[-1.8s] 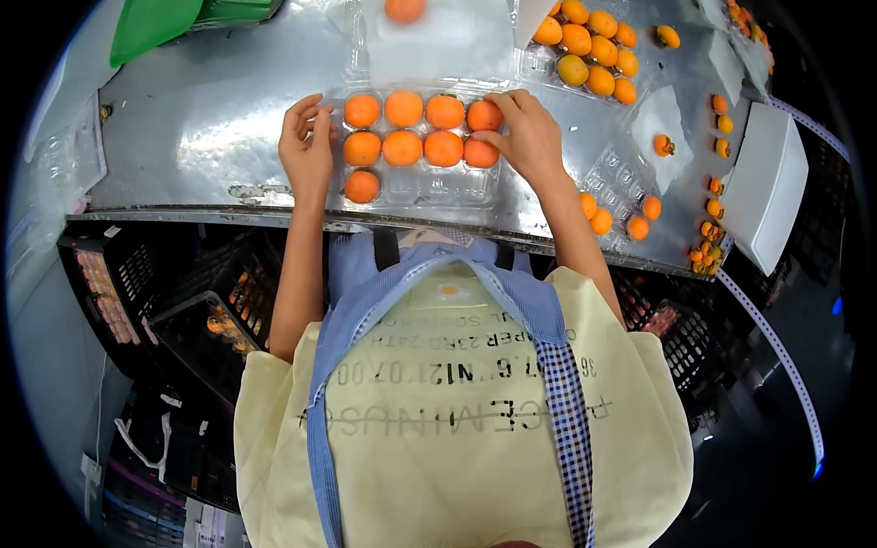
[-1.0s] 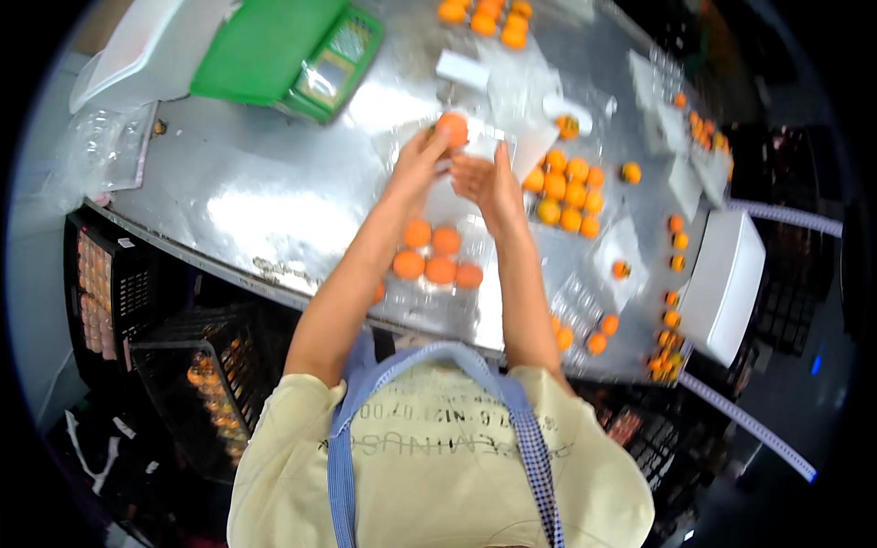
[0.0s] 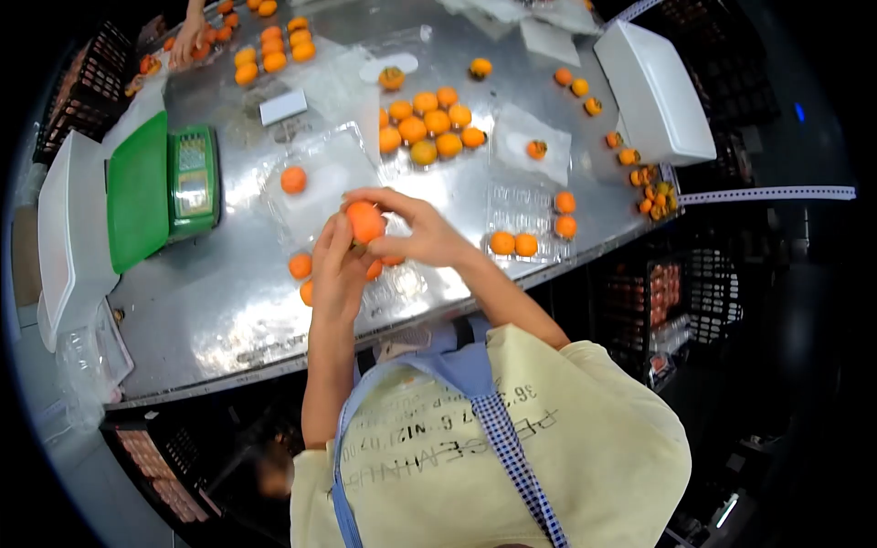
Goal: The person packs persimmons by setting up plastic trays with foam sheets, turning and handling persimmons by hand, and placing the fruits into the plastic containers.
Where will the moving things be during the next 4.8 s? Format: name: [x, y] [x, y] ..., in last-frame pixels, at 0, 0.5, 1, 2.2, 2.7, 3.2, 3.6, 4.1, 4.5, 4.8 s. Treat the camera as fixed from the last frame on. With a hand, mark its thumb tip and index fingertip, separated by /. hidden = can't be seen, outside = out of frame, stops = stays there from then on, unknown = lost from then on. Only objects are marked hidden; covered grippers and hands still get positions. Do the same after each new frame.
orange persimmon: [363, 222] [417, 213] [378, 215] [380, 216] [368, 231] [465, 193] hidden hidden hidden hidden
left hand: [340, 212]/[363, 199] [391, 223]/[398, 204] [386, 240]/[362, 208] [387, 241]/[359, 206] [379, 249]/[354, 217] [429, 250]/[403, 199] [368, 253]/[348, 231] [291, 296]/[291, 292] [290, 285]/[291, 279] [283, 283]/[274, 276]
right hand: [371, 250]/[354, 199] [426, 225]/[404, 189] [399, 197]/[372, 201] [405, 189]/[360, 222] [387, 227]/[382, 215] [472, 182]/[459, 177] [695, 104]/[666, 91] [425, 230]/[421, 213] [386, 265]/[396, 243] [382, 259]/[397, 240]

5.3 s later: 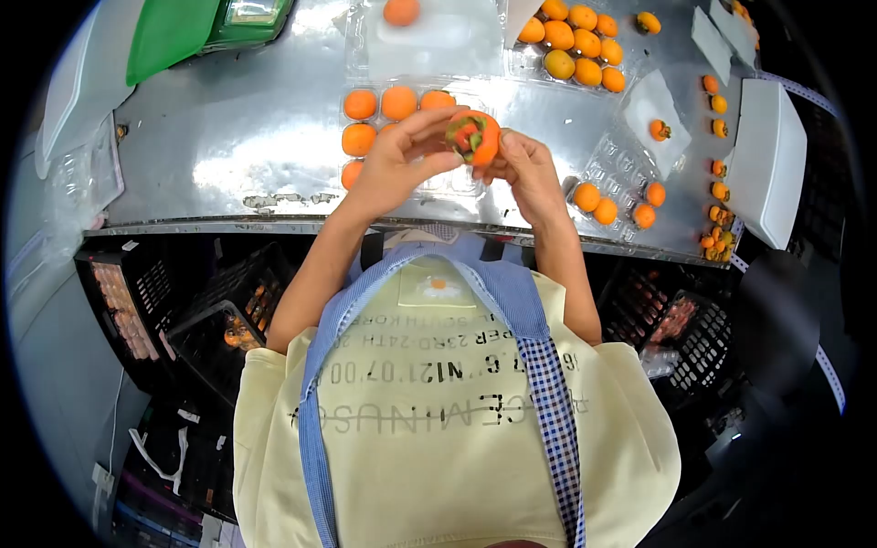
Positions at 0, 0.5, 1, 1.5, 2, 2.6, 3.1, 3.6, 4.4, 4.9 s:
orange persimmon: [474, 138] [471, 142] [462, 136] [459, 141] [463, 143] [456, 141] [490, 133] [796, 193] hidden hidden
left hand: [457, 157]/[460, 110] [453, 161]/[458, 119] [463, 169]/[450, 107] [463, 170]/[457, 118] [468, 174]/[452, 113] [452, 170]/[448, 104] [466, 172]/[444, 95] [406, 127]/[386, 91] [363, 141]/[358, 123] [407, 146]/[392, 111]
right hand: [498, 136]/[477, 141] [469, 173]/[474, 114] [468, 173]/[471, 113] [462, 159]/[467, 116] [487, 152]/[474, 115] [448, 166]/[462, 118] [500, 139]/[491, 112] [803, 204]/[797, 184] [440, 116]/[440, 93] [453, 104]/[451, 87]

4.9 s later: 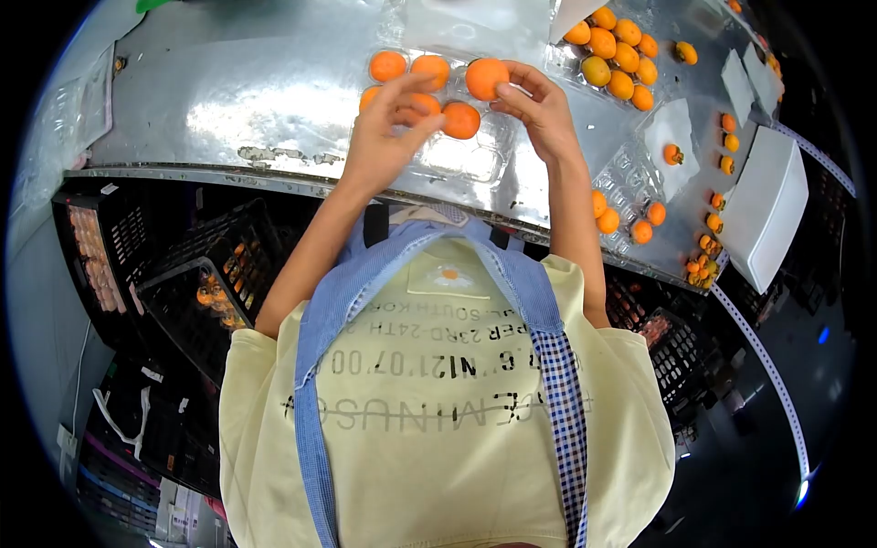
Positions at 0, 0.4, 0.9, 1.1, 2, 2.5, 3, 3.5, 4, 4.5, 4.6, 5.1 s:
orange persimmon: [486, 78] [480, 106] [485, 119] [482, 116] [481, 108] [473, 118] [482, 115] [479, 113] [478, 127] [493, 164] [483, 161] [545, 137]
left hand: [441, 121]/[431, 80] [492, 142]/[484, 79] [494, 156]/[484, 89] [494, 157]/[476, 94] [480, 130]/[476, 94] [456, 103]/[472, 104] [470, 113]/[472, 113] [462, 101]/[478, 127] [466, 104]/[482, 110] [498, 145]/[508, 142] [481, 134]/[490, 136] [389, 110]/[405, 116]
right hand: [496, 87]/[493, 69] [501, 122]/[490, 86] [510, 117]/[478, 110] [504, 120]/[486, 103] [510, 105]/[488, 112] [477, 147]/[480, 94] [491, 132]/[480, 105] [487, 145]/[488, 103] [481, 168]/[499, 111] [493, 203]/[522, 157] [491, 214]/[521, 157] [569, 146]/[537, 126]

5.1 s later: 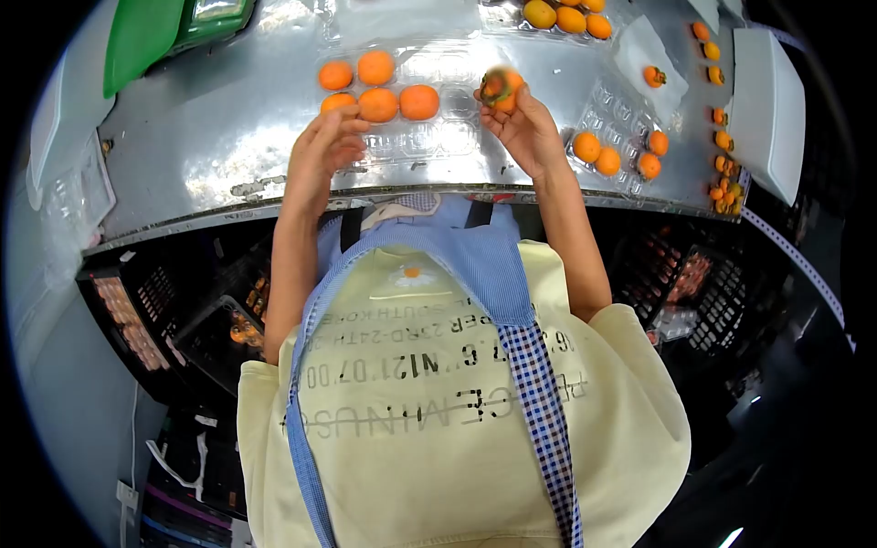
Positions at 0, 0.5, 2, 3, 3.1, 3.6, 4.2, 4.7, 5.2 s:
orange persimmon: [502, 89] [477, 55] [800, 128] hidden hidden hidden hidden hidden hidden
orange persimmon: [419, 101] [419, 101] [419, 101] [415, 101] [415, 96] [411, 107] [411, 108] [421, 103] [714, 81]
left hand: [334, 110]/[357, 112] [320, 116]/[331, 109] [382, 101]/[366, 69] [329, 120]/[328, 107] [341, 120]/[338, 103] [422, 137]/[401, 83] [419, 125]/[404, 89] [436, 131]/[411, 89] [424, 125]/[408, 83]
right hand: [523, 87]/[488, 81] [469, 66]/[479, 53] [802, 134]/[787, 118] [421, 116]/[416, 84] [421, 108]/[420, 78] [436, 99]/[412, 95] [446, 75]/[405, 104] [458, 73]/[406, 103] [733, 94]/[718, 80]

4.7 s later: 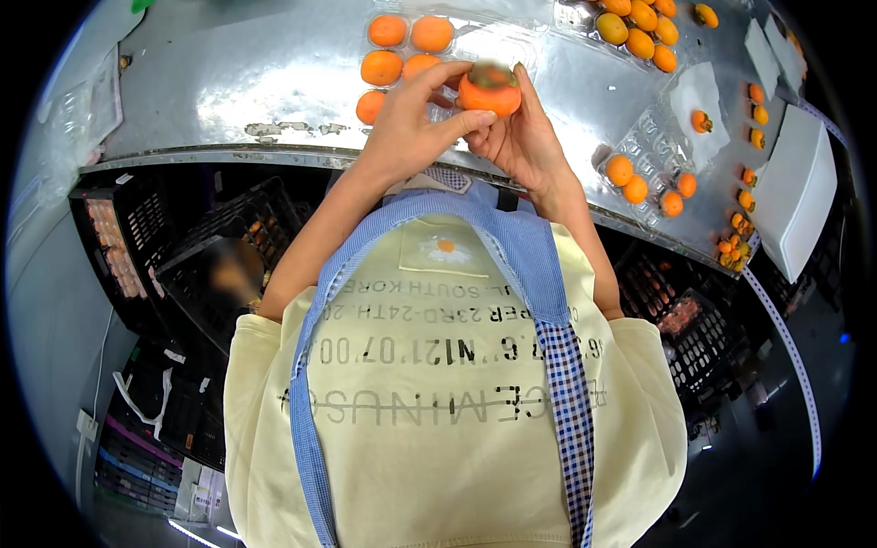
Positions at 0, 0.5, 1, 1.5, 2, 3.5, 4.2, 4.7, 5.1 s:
orange persimmon: [489, 90] [763, 152] [812, 224] hidden hidden hidden hidden hidden hidden
orange persimmon: [432, 34] [432, 34] [432, 34] [429, 33] [457, 42] [502, 48] [516, 52] [459, 67] [463, 80]
left hand: [490, 121]/[472, 68] [475, 109]/[469, 60] [442, 92]/[434, 61] [366, 85]/[365, 68] [435, 77]/[414, 27] [391, 44]/[394, 21] [383, 58]/[385, 43] [477, 104]/[461, 43] [467, 112]/[461, 52]
right hand: [525, 66]/[461, 81] [774, 168]/[765, 151] [732, 102]/[724, 89] [427, 47]/[432, 15] [472, 28]/[445, 43] [498, 55]/[501, 46] [516, 70]/[529, 37] [482, 111]/[496, 34] [457, 101]/[459, 60]

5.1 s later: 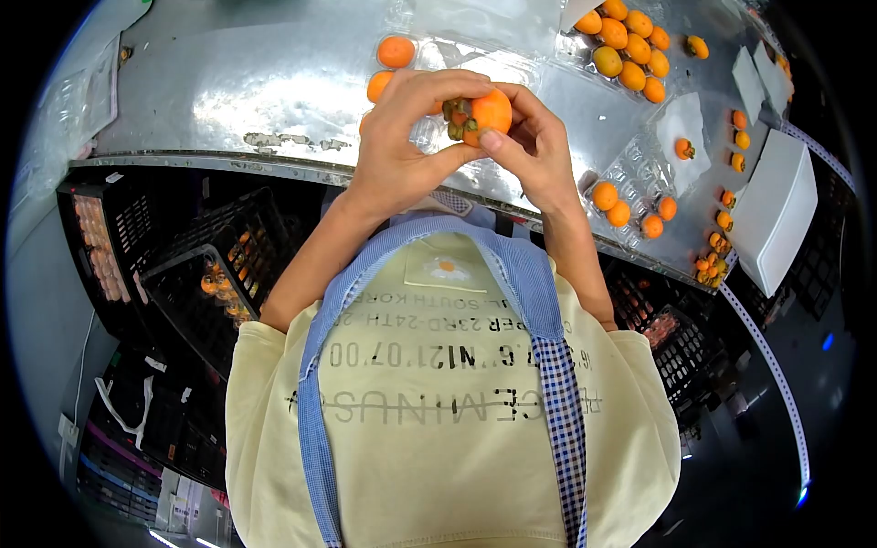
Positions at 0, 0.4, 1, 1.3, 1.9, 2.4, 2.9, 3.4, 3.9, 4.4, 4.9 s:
orange persimmon: [482, 115] [488, 118] [480, 111] [479, 110] [474, 109] [486, 108] [518, 84] stops
orange persimmon: [396, 52] [396, 52] [396, 52] [396, 52] [396, 52] [396, 52] [396, 52] [396, 52] [385, 51] [439, 92] [441, 100]
left hand: [483, 146]/[486, 91] [482, 157]/[487, 83] [487, 145]/[473, 69] [487, 143]/[472, 68] [459, 118]/[472, 72] [444, 87]/[470, 76] [386, 86]/[398, 73] [349, 84]/[355, 73] [360, 88]/[354, 64] [441, 119]/[437, 65] [451, 127]/[436, 71]
right hand: [476, 135]/[477, 93] [487, 137]/[487, 86] [475, 142]/[489, 90] [492, 139]/[499, 85] [508, 125]/[510, 77] [485, 130]/[503, 81] [520, 99]/[525, 67] [450, 85]/[458, 54] [393, 58]/[394, 38] [468, 84]/[431, 79] [450, 130]/[450, 72]

